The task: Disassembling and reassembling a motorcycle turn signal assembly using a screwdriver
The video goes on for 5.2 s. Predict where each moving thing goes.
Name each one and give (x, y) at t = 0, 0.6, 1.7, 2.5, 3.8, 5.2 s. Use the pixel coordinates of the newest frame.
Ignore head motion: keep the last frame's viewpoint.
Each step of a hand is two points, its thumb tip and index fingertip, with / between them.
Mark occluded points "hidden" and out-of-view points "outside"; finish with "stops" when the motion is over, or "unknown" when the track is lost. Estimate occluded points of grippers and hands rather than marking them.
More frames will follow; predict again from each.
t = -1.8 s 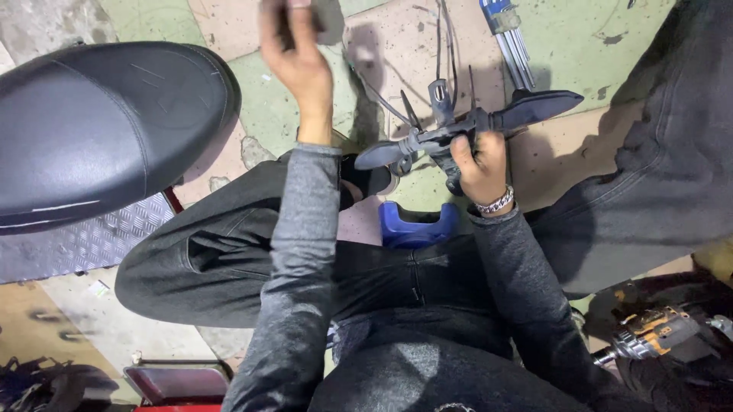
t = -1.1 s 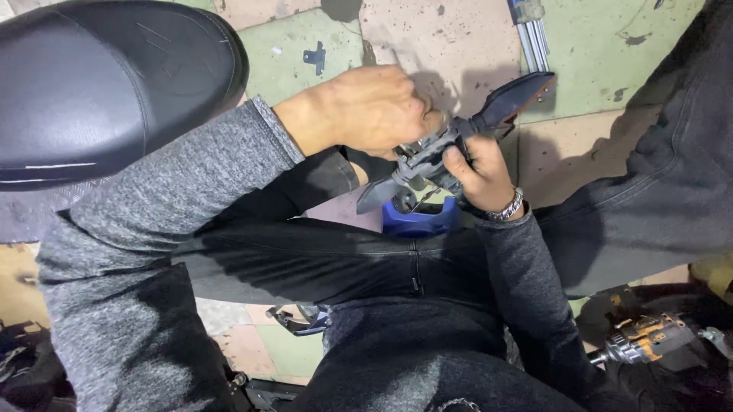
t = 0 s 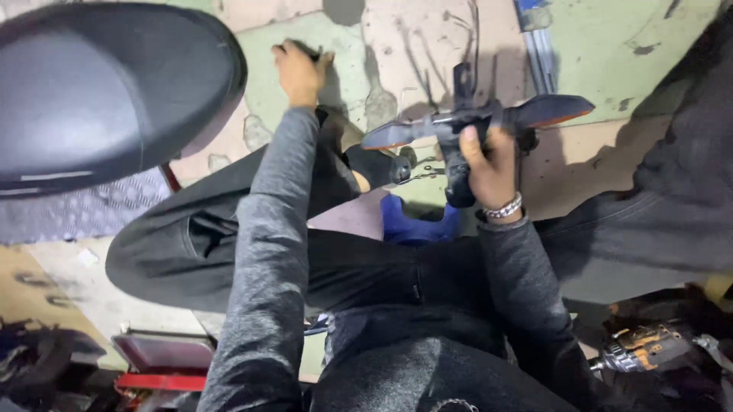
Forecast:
black motorcycle turn signal assembly with wires: (464, 124) (462, 123) (469, 134) (468, 140) (457, 158) (454, 163)
small dark T-shaped metal bracket: (310, 50) (303, 63) (474, 131) (481, 133) (460, 150) (456, 155)
left hand: (326, 51)/(285, 40) (320, 54)/(295, 58) (476, 108)/(478, 86) (474, 104)/(481, 88) (429, 155)/(469, 129) (427, 160)/(447, 137)
right hand: (466, 131)/(470, 153) (466, 133)/(466, 139) (472, 126)/(465, 135) (478, 134)/(481, 119) (462, 152)/(452, 146) (456, 158)/(456, 138)

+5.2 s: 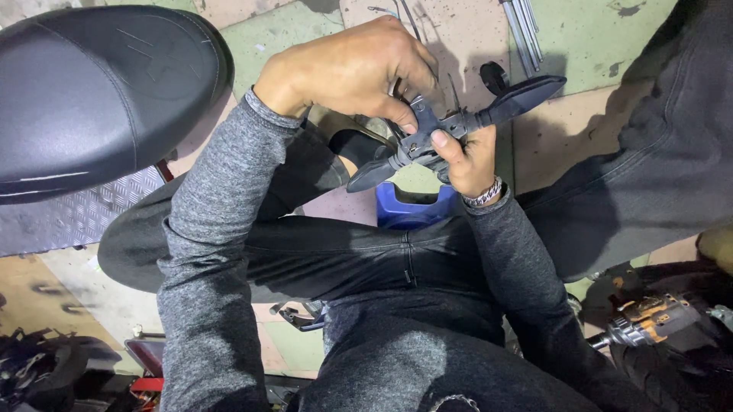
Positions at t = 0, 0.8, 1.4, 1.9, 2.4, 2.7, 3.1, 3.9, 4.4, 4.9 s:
black motorcycle turn signal assembly with wires: (438, 140) (436, 138) (445, 132) (447, 127) (448, 128) (447, 129) (449, 126) (447, 127) (447, 126) (453, 123)
small dark T-shaped metal bracket: (428, 124) (428, 123) (440, 112) (444, 107) (445, 106) (445, 107) (449, 104) (446, 103) (445, 104) (453, 93)
left hand: (404, 134)/(422, 108) (404, 132)/(415, 104) (426, 96)/(438, 68) (437, 92)/(445, 66) (437, 91)/(445, 66) (439, 91)/(446, 67) (435, 89)/(445, 70) (433, 89)/(454, 64) (449, 88)/(460, 68) (445, 107)/(433, 71)
right hand: (439, 135)/(438, 115) (440, 133)/(438, 116) (451, 122)/(454, 105) (454, 117)/(455, 97) (456, 114)/(454, 106) (456, 117)/(453, 102) (457, 112)/(457, 112) (452, 114)/(450, 106) (452, 115)/(452, 102) (461, 110)/(458, 110)

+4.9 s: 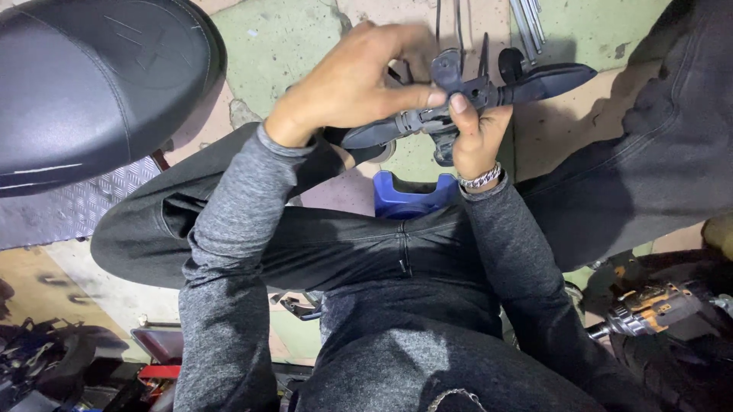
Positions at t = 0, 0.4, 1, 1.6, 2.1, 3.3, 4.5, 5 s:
black motorcycle turn signal assembly with wires: (451, 114) (452, 116) (447, 117) (447, 114) (437, 123) (431, 130) (430, 126) (440, 112)
small dark T-shaped metal bracket: (450, 82) (451, 85) (441, 89) (447, 86) (430, 102) (413, 115) (410, 100) (319, 42)
left hand: (440, 97)/(428, 60) (428, 108)/(419, 94) (417, 108)/(408, 97) (430, 85)/(430, 50) (409, 99)/(426, 70) (390, 123)/(417, 97) (390, 105)/(401, 72) (320, 51)/(312, 33)
right hand: (459, 100)/(457, 100) (461, 100)/(457, 105) (453, 101)/(453, 120) (453, 100)/(453, 114) (440, 112)/(441, 117) (441, 118)/(450, 143) (424, 122)/(433, 116) (421, 127)/(434, 124)

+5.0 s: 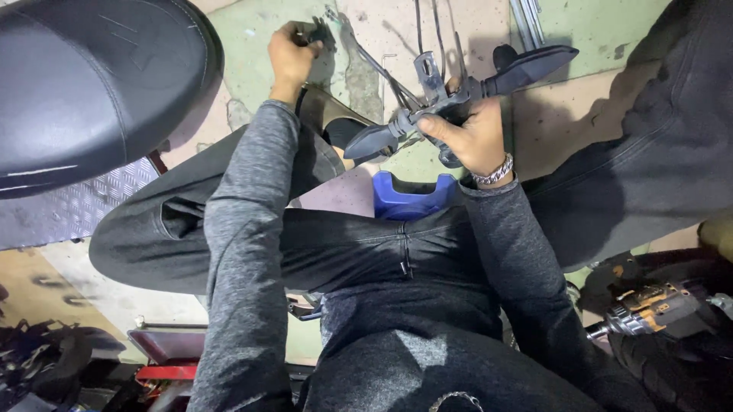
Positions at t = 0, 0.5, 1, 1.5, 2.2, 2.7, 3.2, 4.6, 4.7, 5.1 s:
black motorcycle turn signal assembly with wires: (442, 108) (434, 112) (426, 165) (439, 172) (442, 177) (439, 145) (437, 147) (462, 194) stops
small dark T-shaped metal bracket: (317, 34) (322, 42) (326, 50) stops
left hand: (318, 44)/(309, 26) (367, 111)/(420, 45) (421, 207)/(401, 161) (431, 210)/(430, 164) (391, 86)/(377, 72) (493, 174)/(439, 127) (468, 166)/(424, 133) (447, 227)/(503, 146) (458, 179)/(503, 153) (470, 132)/(492, 148)
right hand: (423, 122)/(435, 120) (416, 126)/(436, 132) (414, 189)/(417, 182) (441, 195)/(444, 166) (449, 187)/(459, 153) (418, 169)/(434, 133) (419, 166)/(423, 139) (448, 235)/(436, 137) (447, 227)/(432, 139) (431, 223)/(435, 122)

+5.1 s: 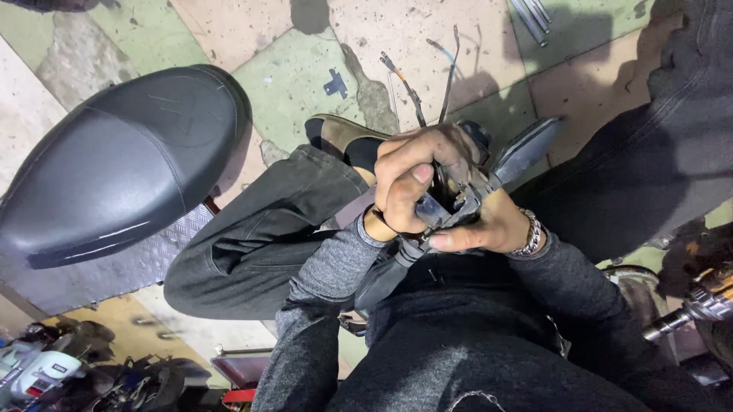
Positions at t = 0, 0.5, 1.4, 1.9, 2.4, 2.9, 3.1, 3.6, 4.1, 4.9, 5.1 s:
black motorcycle turn signal assembly with wires: (452, 213) (451, 213) (460, 197) (451, 218) (418, 214) (437, 145) (421, 150) (392, 99) (402, 103) (390, 107) (415, 109)
left hand: (435, 164)/(468, 170) (437, 164)/(469, 178) (428, 144)/(480, 139) (418, 201)/(468, 159) (363, 197)/(384, 167) (347, 209)/(298, 165) (412, 186)/(338, 145) (354, 54)/(365, 65) (365, 86)/(380, 85) (340, 78)/(354, 61) (295, 79)/(304, 55)
right hand: (442, 241)/(429, 143) (446, 247)/(431, 167) (446, 223)/(442, 147) (465, 239)/(442, 187) (403, 257)/(389, 222) (440, 183)/(408, 169) (419, 146)/(402, 127) (399, 100)/(393, 78) (404, 117)/(404, 108) (407, 122)/(397, 94) (410, 140)/(416, 139)

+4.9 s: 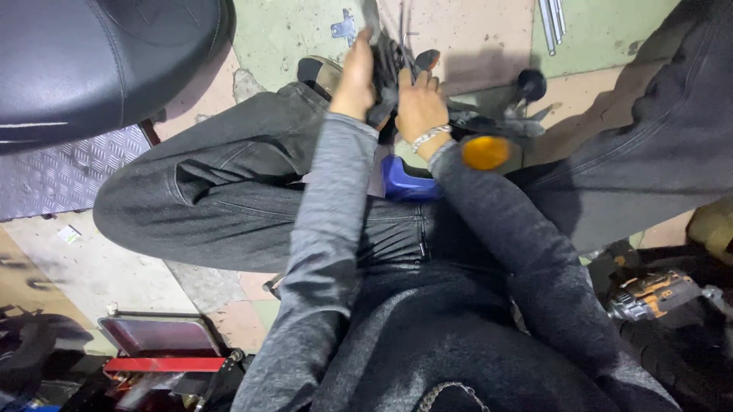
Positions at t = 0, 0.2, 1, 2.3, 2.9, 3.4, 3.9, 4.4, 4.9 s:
black motorcycle turn signal assembly with wires: (399, 80) (437, 84) (435, 110) (472, 64) (451, 89) (426, 115) (426, 119) stops
small dark T-shaped metal bracket: (345, 27) (345, 27) (345, 27) (347, 43) (372, 67) (409, 103) (410, 98) (413, 108) (413, 108)
left hand: (361, 30)/(373, 22) outside (412, 22)/(430, 35) (352, 62)/(334, 34) unknown
right hand: (411, 101)/(411, 69) (424, 114)/(426, 115) (441, 148)/(421, 109) (461, 78)/(463, 61) (445, 102)/(452, 109) (424, 117)/(419, 106) (424, 114)/(422, 105) (425, 117)/(422, 100) (428, 121)/(423, 105)

